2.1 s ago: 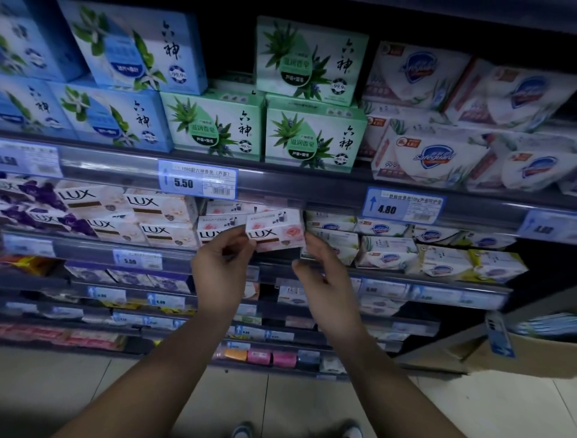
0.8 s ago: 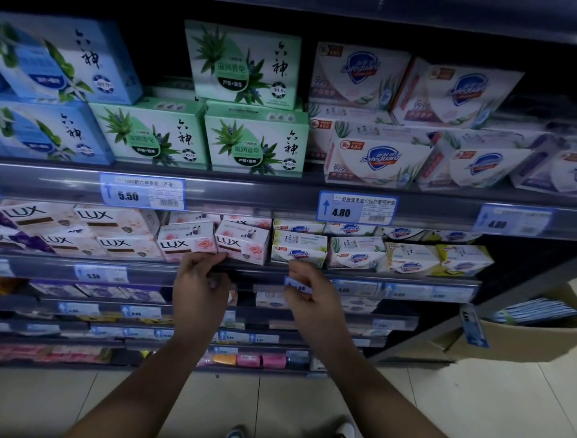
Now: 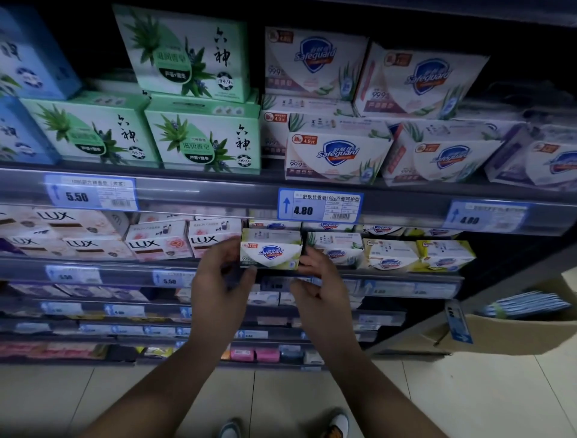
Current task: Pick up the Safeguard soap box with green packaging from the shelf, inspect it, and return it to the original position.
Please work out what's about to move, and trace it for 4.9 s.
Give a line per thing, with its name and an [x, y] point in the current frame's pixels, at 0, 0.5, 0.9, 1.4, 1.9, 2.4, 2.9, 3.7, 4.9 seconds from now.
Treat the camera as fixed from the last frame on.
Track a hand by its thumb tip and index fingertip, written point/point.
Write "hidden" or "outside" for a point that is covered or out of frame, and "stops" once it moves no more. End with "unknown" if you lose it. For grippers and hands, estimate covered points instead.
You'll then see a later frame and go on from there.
green and white Safeguard soap box: [270, 249] [299, 261] [314, 267] [316, 266] [314, 259] [295, 264] [274, 248] [276, 242] [276, 242]
left hand: [249, 268]/[241, 243] [265, 258]/[262, 246] [282, 274]/[277, 248] [280, 275]/[279, 250] [296, 280]/[282, 244] [259, 279]/[260, 252] [247, 273]/[242, 245] [317, 280]/[306, 244] [324, 257]/[317, 251]
right hand: [297, 279]/[302, 247] [327, 261]/[328, 248] [338, 276]/[338, 249] [337, 279]/[346, 249] [338, 262]/[333, 258] [321, 267]/[321, 256] [288, 284]/[301, 244] [358, 284]/[358, 260] [378, 256]/[375, 239]

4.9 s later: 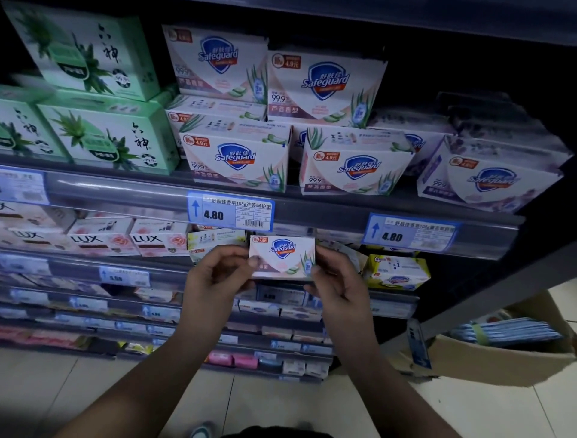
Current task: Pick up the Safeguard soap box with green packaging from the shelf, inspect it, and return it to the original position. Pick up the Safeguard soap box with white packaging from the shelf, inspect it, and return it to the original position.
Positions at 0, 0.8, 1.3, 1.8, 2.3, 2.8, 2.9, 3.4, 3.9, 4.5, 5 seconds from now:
white aloe Safeguard soap box: [282, 257] [289, 281] [290, 283] [291, 288] [282, 269] [272, 258] [271, 256] [269, 254] [265, 251] stops
white and gold Safeguard soap box: [347, 255] [347, 255] [347, 255] [347, 255] [347, 255] [347, 255] [347, 255] [347, 255] [337, 261] [350, 276] [369, 283]
left hand: [254, 265]/[251, 258] [258, 293]/[254, 270] [244, 275]/[256, 265] [253, 286]/[260, 269] [252, 277]/[251, 250] [249, 279]/[245, 249] [239, 282]/[241, 255] [213, 275]/[208, 252] [311, 280]/[314, 241] [324, 274]/[317, 240] [334, 287]/[326, 259]
right hand: [315, 268]/[313, 250] [324, 298]/[327, 283] [343, 285]/[327, 272] [333, 289]/[321, 287] [311, 294]/[314, 261] [282, 295]/[300, 256] [282, 292]/[300, 255] [280, 285]/[297, 249] [347, 302]/[350, 289] [367, 308]/[381, 280] [392, 282]/[395, 271]

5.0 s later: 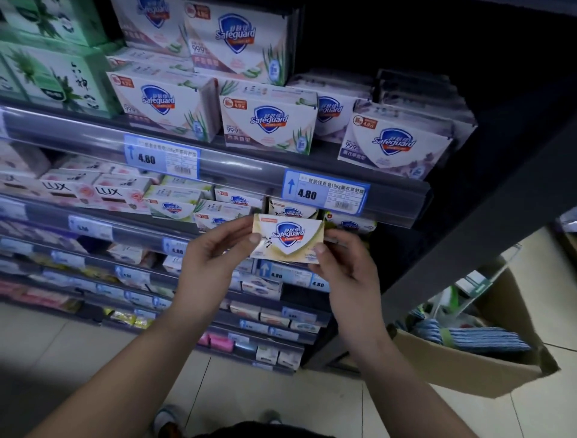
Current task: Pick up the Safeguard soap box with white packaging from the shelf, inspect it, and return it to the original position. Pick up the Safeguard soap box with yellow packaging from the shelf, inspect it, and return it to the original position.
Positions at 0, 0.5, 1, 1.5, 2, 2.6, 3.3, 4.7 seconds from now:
white and gold Safeguard soap box: [288, 238] [270, 237] [269, 221] [245, 219] [268, 220] [277, 226] [275, 228] [293, 218]
left hand: [255, 239]/[254, 215] [252, 250]/[243, 225] [255, 252]/[246, 226] [229, 233]/[226, 213] [252, 244]/[254, 220] [256, 251]/[267, 235] [256, 239]/[250, 230] [317, 263]/[316, 236]
right hand: [318, 246]/[320, 234] [304, 246]/[309, 230] [304, 245]/[309, 227] [281, 243]/[293, 230] [296, 262]/[302, 228] [287, 271]/[295, 243] [294, 269]/[301, 247] [349, 277]/[363, 245]

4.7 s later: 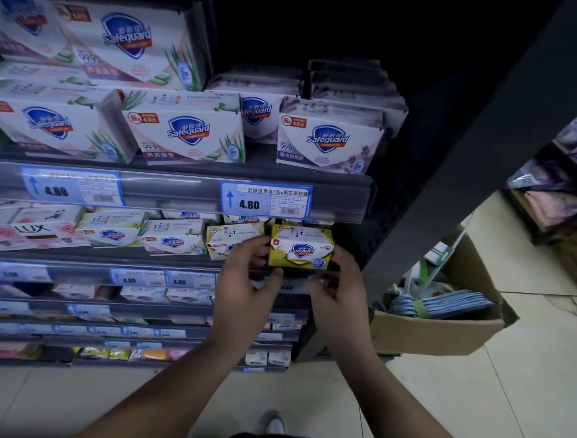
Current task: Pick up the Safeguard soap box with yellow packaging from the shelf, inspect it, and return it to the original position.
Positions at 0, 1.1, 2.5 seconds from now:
bright yellow Safeguard soap box: [301, 247] [272, 259] [298, 241]
left hand: [278, 269]/[273, 241] [249, 263]/[240, 233] [273, 270]/[269, 232]
right hand: [313, 277]/[322, 243] [301, 261]/[308, 233] [306, 272]/[319, 235]

